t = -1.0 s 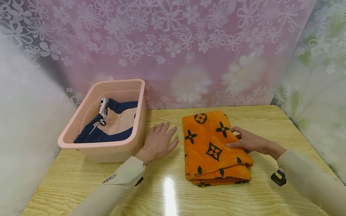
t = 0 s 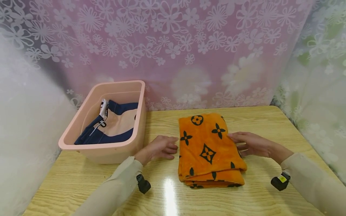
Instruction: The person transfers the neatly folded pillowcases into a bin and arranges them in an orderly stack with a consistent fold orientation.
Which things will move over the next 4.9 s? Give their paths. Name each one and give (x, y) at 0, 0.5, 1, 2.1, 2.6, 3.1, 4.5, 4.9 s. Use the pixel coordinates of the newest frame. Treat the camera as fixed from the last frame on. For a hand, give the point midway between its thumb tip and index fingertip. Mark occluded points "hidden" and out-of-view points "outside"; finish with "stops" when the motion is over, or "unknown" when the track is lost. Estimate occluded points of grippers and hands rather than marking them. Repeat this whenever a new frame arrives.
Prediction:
folded orange patterned pillowcase: (208, 150) (208, 150) (209, 151) (210, 151) (210, 151) (209, 149) (171, 112) (150, 102)
left hand: (180, 140) (188, 143) (194, 142) (197, 140) (193, 138) (188, 135) (150, 97) (132, 89)
right hand: (233, 136) (231, 140) (231, 140) (232, 141) (232, 141) (234, 138) (207, 95) (186, 87)

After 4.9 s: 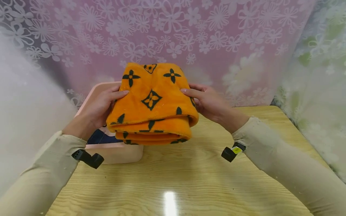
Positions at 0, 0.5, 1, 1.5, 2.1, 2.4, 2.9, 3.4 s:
folded orange patterned pillowcase: (152, 102) (125, 97) (110, 105) (105, 110) stops
left hand: (134, 88) (110, 85) (96, 92) (92, 100) stops
right hand: (188, 87) (161, 84) (144, 91) (137, 96) stops

